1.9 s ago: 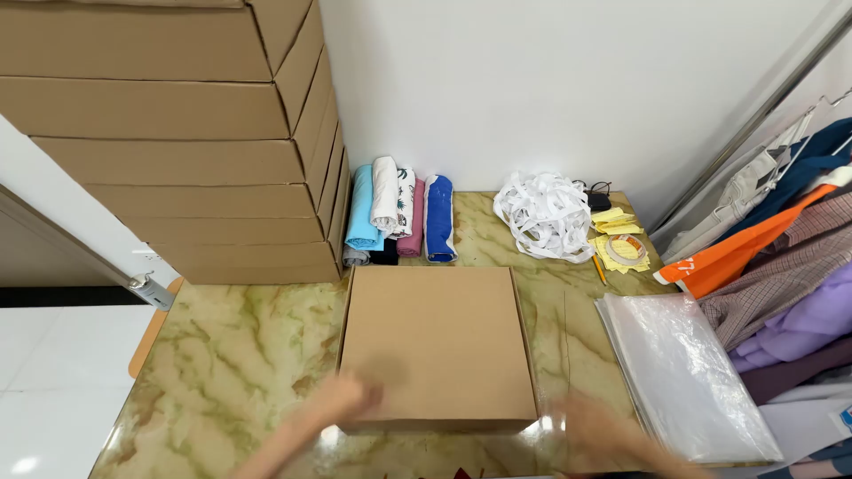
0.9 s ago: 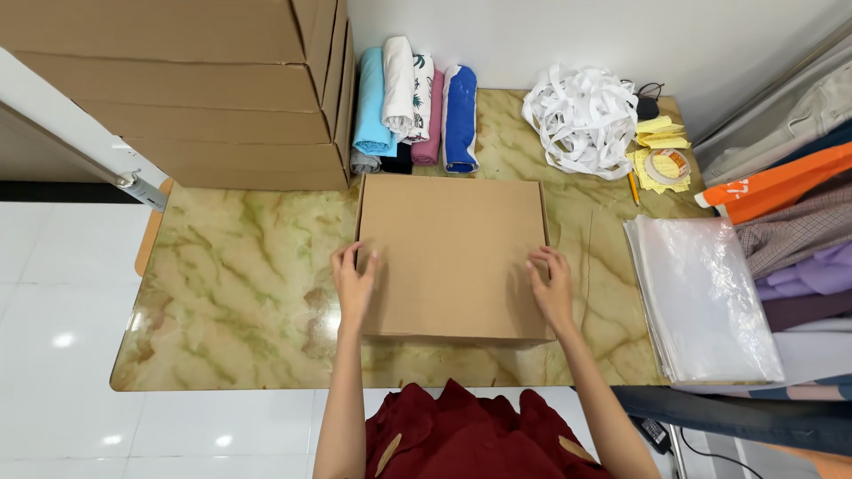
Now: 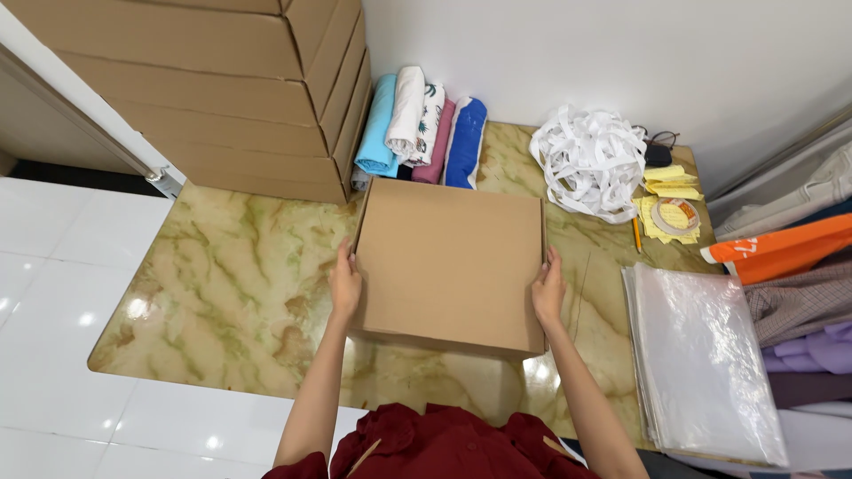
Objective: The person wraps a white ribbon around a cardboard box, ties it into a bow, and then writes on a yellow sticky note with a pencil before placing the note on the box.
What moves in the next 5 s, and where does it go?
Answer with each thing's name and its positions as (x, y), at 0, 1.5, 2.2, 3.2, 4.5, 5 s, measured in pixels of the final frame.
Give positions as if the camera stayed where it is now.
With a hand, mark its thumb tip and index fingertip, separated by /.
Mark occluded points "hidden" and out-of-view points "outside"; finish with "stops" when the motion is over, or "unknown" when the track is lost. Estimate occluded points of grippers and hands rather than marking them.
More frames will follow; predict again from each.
long white ribbon: hidden hidden (513, 191) (481, 208) (485, 314) (497, 376)
left hand: (351, 258)/(348, 238) (450, 179)/(449, 177) (526, 190)/(529, 191) (395, 194)/(398, 197) (472, 318)/(473, 325) (438, 310)/(447, 334)
right hand: (546, 268)/(552, 245) (570, 174)/(577, 165) (583, 167)/(590, 159) (579, 196)/(575, 190) (557, 286)/(548, 276) (645, 425)/(631, 405)

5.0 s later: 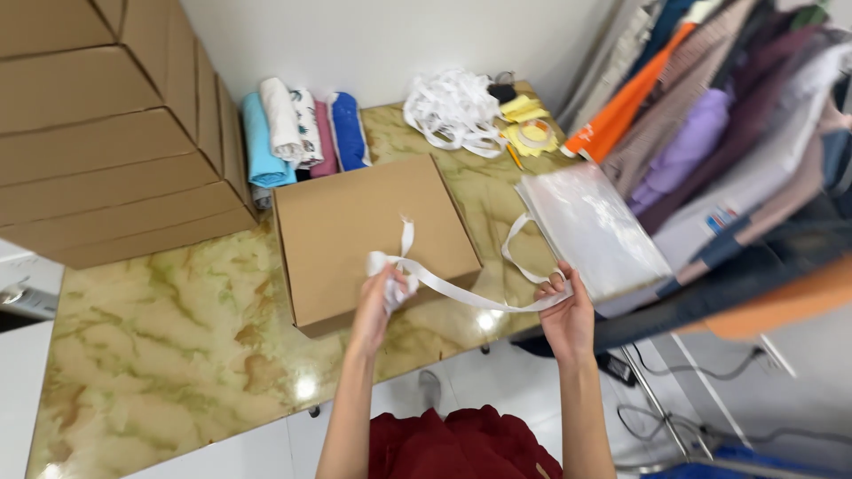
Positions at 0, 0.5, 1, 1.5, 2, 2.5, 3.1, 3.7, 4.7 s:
long white ribbon: (459, 293) (559, 477) (648, 445) (585, 408) (535, 392) (513, 410) (482, 370) (427, 403) (460, 365)
left hand: (389, 263)/(405, 280) (570, 443)/(564, 468) outside/(641, 450) (582, 409)/(581, 426) (534, 405)/(531, 422) (533, 405)/(528, 417) (419, 374)/(414, 394) (405, 365)/(400, 404) (339, 371)/(337, 419)
right hand: (576, 272)/(561, 263) outside/(708, 459) (672, 433)/(639, 384) (621, 398)/(591, 427) (545, 367)/(541, 378) (532, 372)/(505, 379) (543, 336)/(554, 346) (512, 346)/(507, 358) (535, 299)/(555, 330)

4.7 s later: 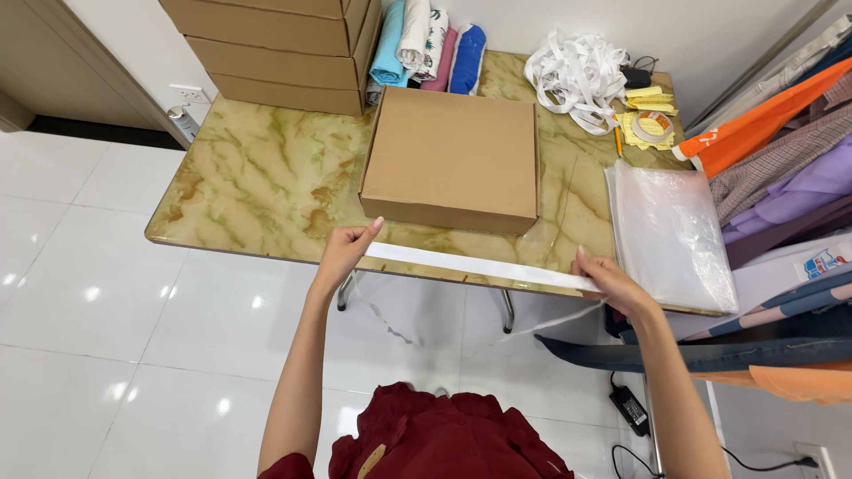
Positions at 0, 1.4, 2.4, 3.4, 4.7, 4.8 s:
brown cardboard box: (453, 160) (453, 160) (453, 160) (456, 154) (459, 73) (460, 76)
long white ribbon: (479, 266) (451, 156) (459, 156) (457, 155) (515, 149) (512, 149)
left hand: (383, 220)/(367, 254) (370, 143)/(356, 154) (374, 140)/(375, 145) (373, 150)/(374, 158) (363, 115)/(372, 118) (372, 116)/(379, 117)
right hand: (573, 246)/(580, 283) (535, 165)/(544, 170) (542, 171)/(543, 176) (533, 180)/(532, 181) (535, 135)/(531, 134) (522, 137)/(522, 135)

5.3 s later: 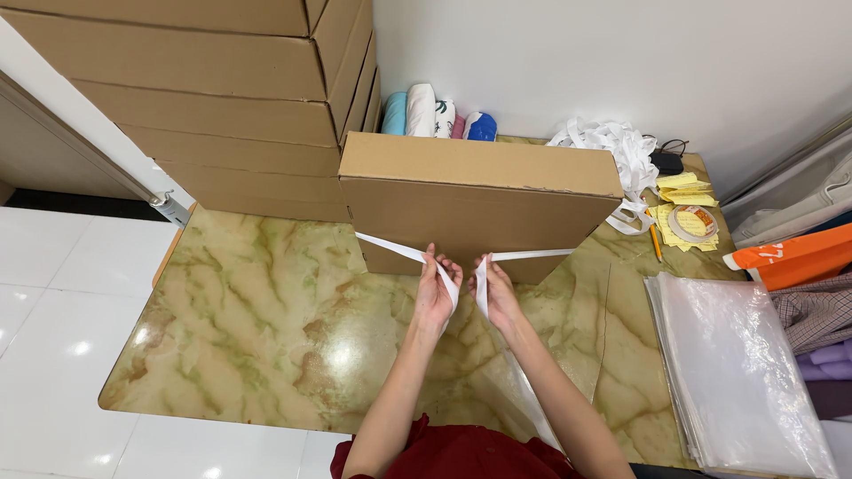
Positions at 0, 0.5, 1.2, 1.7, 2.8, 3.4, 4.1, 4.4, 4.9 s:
long white ribbon: (450, 282) (459, 275) (471, 269) (468, 266) (470, 257) (480, 263) (483, 270) (477, 262) (481, 263)
left hand: (425, 253)/(434, 244) (445, 253)/(449, 245) (468, 259)/(476, 260) (473, 255)/(481, 262) (479, 238)/(481, 248) (480, 246)/(478, 250) (482, 244)/(479, 249) (481, 244)/(477, 250) (484, 247)/(479, 257)
right hand: (487, 255)/(482, 255) (486, 248)/(480, 249) (475, 255)/(470, 258) (475, 257)/(473, 258) (462, 271)/(473, 267) (523, 318)/(523, 319) (637, 441)/(640, 420) (618, 396)/(616, 374) (566, 312)/(557, 301)

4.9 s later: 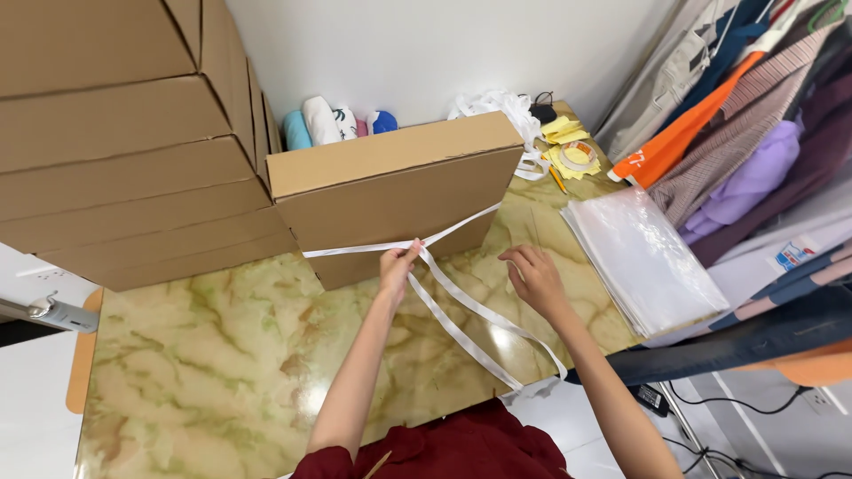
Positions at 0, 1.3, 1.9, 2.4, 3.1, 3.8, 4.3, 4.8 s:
long white ribbon: (425, 251) (409, 253) (405, 253) (414, 249) (417, 247) (417, 248) (412, 251) (410, 251)
left hand: (422, 236)/(421, 247) (402, 250)/(402, 261) (268, 303)/(259, 296) (407, 246)/(417, 250) (395, 252)/(403, 259) (397, 253)/(403, 257) (386, 258)/(399, 270) (378, 258)/(381, 260)
right hand: (511, 266)/(501, 259) (416, 243)/(423, 251) (416, 241)/(423, 250) (419, 240)/(426, 250) (429, 231)/(435, 243) (435, 239)/(444, 237) (433, 238)/(441, 245) (433, 236)/(442, 244)

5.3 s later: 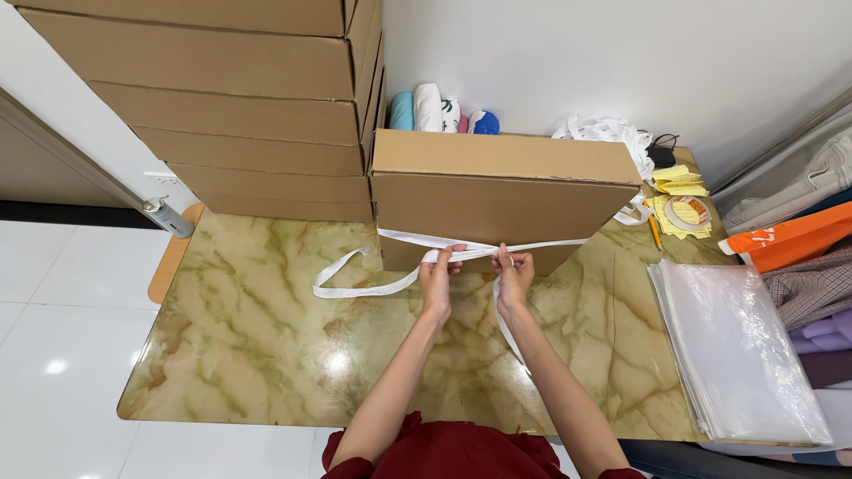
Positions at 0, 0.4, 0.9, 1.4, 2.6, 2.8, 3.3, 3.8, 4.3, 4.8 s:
brown cardboard box: (498, 201) (498, 201) (498, 201) (498, 201) (498, 201) (498, 201) (494, 198) (497, 209) (486, 213) (404, 228)
long white ribbon: (477, 250) (475, 248) (484, 243) (483, 240) (485, 236) (484, 236) (487, 240) (487, 247) (479, 254) (404, 283)
left hand: (450, 247)/(459, 250) (456, 231)/(458, 245) (467, 185)/(480, 213) (486, 178)/(504, 205) (502, 162)/(499, 141) (502, 158)/(497, 142) (505, 164)/(503, 145) (516, 232)/(504, 165) (505, 248)/(483, 173) (348, 302)/(308, 215)
right hand: (503, 242)/(510, 253) (500, 243)/(506, 254) (482, 251)/(484, 255) (472, 255)/(481, 255) (478, 265)/(466, 263) (475, 270)/(464, 266) (479, 274)/(470, 269) (476, 275)/(467, 266) (496, 293)/(484, 286) (494, 267)/(490, 265)

